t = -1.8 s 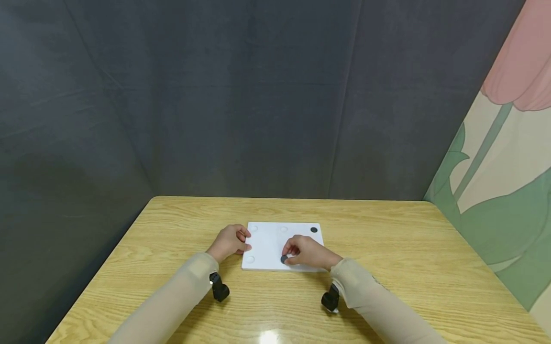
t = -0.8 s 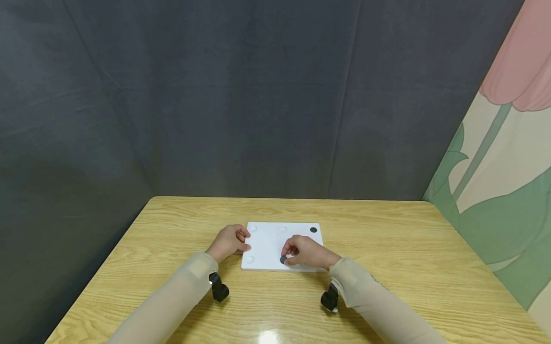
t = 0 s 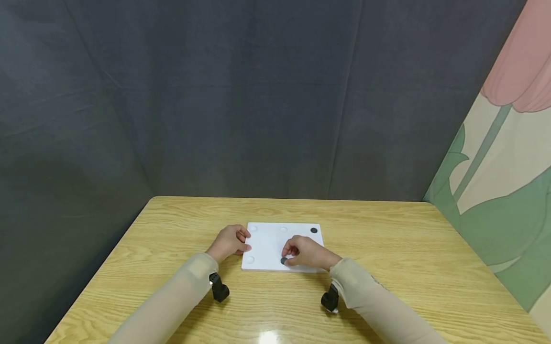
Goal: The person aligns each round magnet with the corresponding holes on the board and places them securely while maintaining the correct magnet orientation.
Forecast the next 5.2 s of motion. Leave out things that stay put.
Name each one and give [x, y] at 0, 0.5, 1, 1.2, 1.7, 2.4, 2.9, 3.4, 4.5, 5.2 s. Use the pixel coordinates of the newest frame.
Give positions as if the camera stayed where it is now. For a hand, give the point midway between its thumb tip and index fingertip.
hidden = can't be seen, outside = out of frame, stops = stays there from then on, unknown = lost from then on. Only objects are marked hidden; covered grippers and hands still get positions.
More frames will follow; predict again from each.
right hand: [291, 261] [291, 261] [290, 260] [291, 253] [310, 235] [329, 231] [328, 240] [326, 243] stops

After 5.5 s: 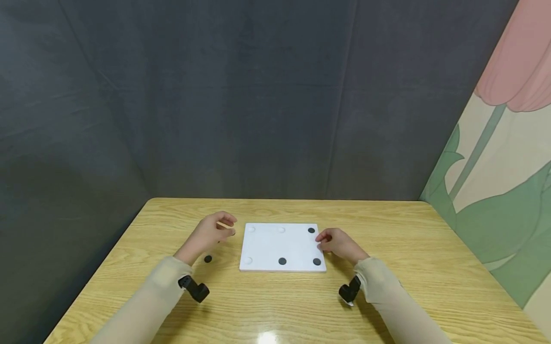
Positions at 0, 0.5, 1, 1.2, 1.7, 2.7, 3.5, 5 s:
left hand: [242, 226] [227, 226] [220, 239] [219, 243] [217, 251] [214, 260] [215, 261] [217, 256]

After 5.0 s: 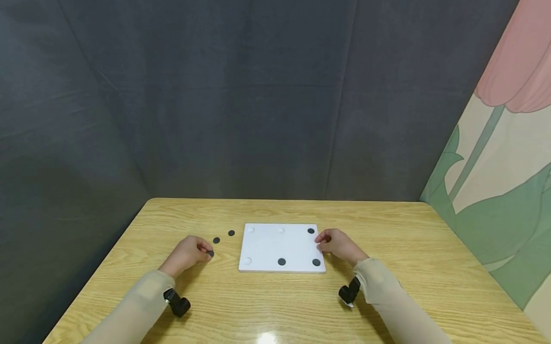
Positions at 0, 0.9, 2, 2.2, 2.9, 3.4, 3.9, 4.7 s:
round black magnet: [210, 253] [236, 226] [273, 213] [274, 218] [278, 228] stops
left hand: [217, 256] [243, 228] [280, 217] [281, 221] [285, 230] stops

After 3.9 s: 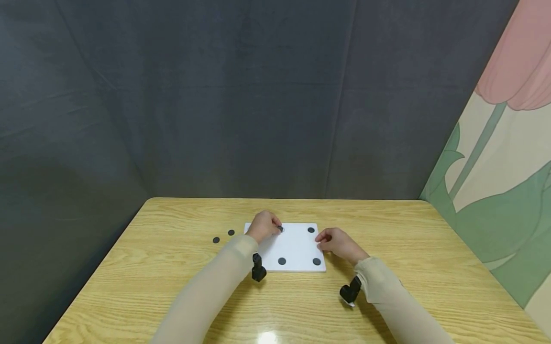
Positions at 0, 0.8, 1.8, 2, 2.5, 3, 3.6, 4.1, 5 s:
left hand: [287, 231] [288, 230] [289, 230] [288, 230] [288, 229] [289, 229] [277, 215] [248, 206] [213, 222]

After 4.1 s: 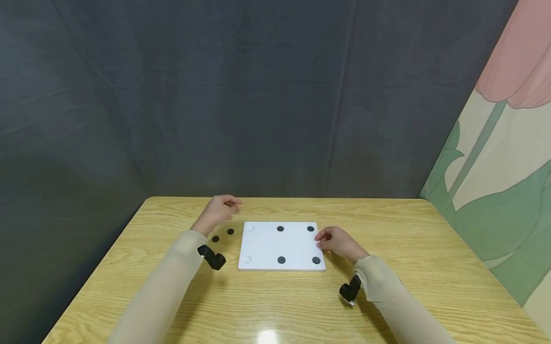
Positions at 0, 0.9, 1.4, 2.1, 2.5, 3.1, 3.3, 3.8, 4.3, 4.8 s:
left hand: [247, 205] [212, 221] [213, 230] [216, 237] [219, 239] stops

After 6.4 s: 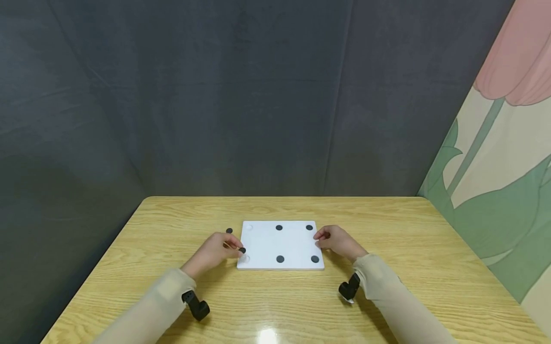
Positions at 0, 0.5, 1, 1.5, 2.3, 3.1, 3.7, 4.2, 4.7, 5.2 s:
left hand: [248, 252] [251, 258] [252, 258] [252, 259] [252, 259] [252, 259] [252, 260] [252, 260] [249, 245] [239, 222]

